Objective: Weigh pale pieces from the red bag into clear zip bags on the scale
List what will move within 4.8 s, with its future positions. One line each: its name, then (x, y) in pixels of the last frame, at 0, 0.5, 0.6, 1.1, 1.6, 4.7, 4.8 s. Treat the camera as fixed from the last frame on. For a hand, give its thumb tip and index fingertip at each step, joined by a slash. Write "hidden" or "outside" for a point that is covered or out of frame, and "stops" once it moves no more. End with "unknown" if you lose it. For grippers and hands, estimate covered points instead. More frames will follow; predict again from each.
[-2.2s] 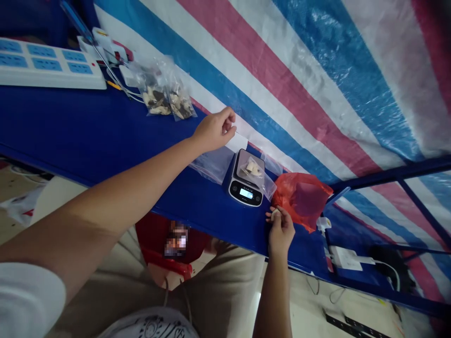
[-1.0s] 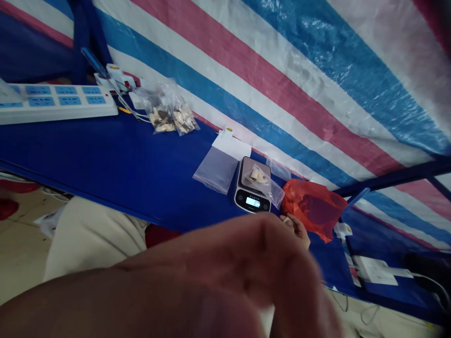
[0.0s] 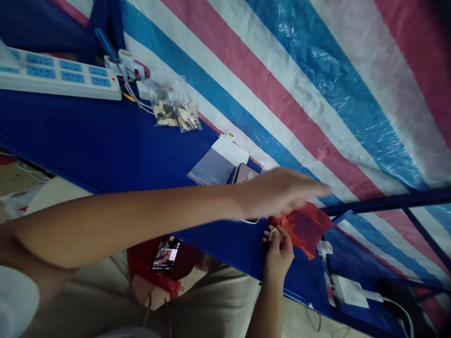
small pale piece: hidden (271, 230) (271, 230) (271, 210) (265, 205) hidden hidden
left hand: (341, 187)/(289, 195) (239, 156)/(223, 161) (240, 162)/(225, 166) (246, 179)/(242, 177) (243, 181)/(244, 179) outside/(218, 331) outside/(218, 331)

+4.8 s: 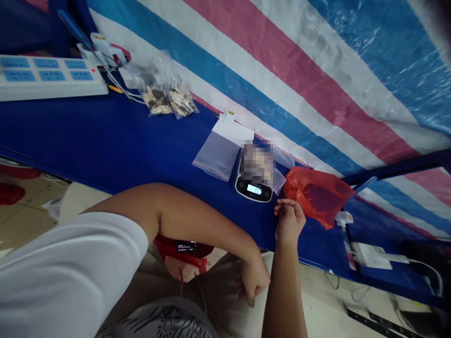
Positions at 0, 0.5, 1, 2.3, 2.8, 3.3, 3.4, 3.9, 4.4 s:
left hand: (241, 307)/(243, 296) (242, 285)/(248, 285) (294, 278)/(279, 265) (273, 285)/(273, 272) (284, 274)/(280, 272) (261, 291)/(273, 284) (259, 297)/(265, 294) (268, 296)/(265, 294) (269, 288)/(272, 292)
right hand: (284, 205)/(283, 202) (287, 201)/(286, 200) (294, 185)/(297, 186) (289, 179)/(294, 179) unknown

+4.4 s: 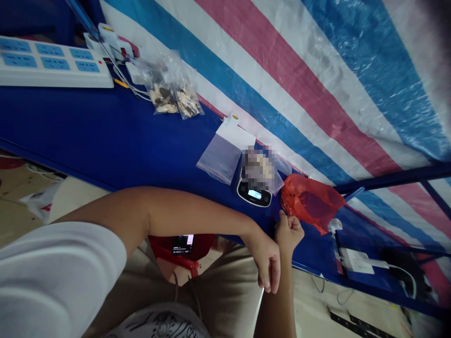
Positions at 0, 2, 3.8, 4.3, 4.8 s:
clear zip bag: (262, 171) hidden (179, 92) stops
clear zip bag: (221, 156) (221, 156) (221, 156) (218, 151) (286, 290)

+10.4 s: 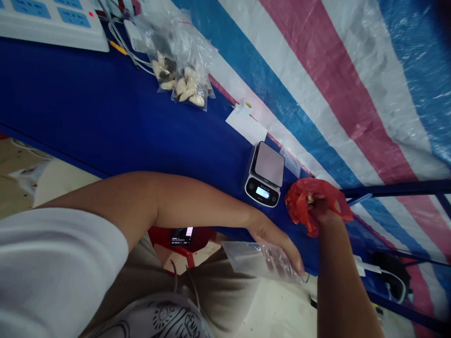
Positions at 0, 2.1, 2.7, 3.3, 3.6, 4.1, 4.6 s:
handful of pale pieces: hidden (326, 205) (330, 239) (319, 254) (319, 256) (315, 249) (311, 241)
left hand: (305, 279)/(302, 279) (305, 273)/(304, 274) (310, 268)/(309, 264) (301, 270)/(306, 266) (297, 273)/(306, 267) (306, 269)/(307, 265) (310, 267)/(308, 266)

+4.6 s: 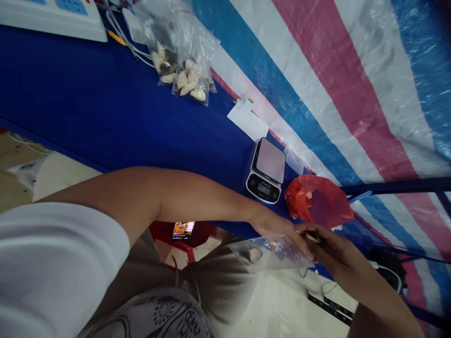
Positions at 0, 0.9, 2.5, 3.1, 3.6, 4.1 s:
clear zip bag: (269, 254) (269, 254) (269, 253) (276, 263) (279, 171) (279, 172)
handful of pale pieces: (312, 238) (254, 253) (254, 253) (259, 265) (271, 162) (272, 161)
left hand: (310, 263)/(308, 262) (301, 265)/(306, 260) (300, 267)/(304, 260) (319, 232)/(306, 255) (309, 256)/(296, 253) (303, 256)/(295, 251)
right hand: (305, 239)/(296, 233) (298, 247)/(287, 238) (295, 246)/(282, 235) (312, 260)/(301, 255) (297, 174)/(295, 179) (298, 209)/(302, 203)

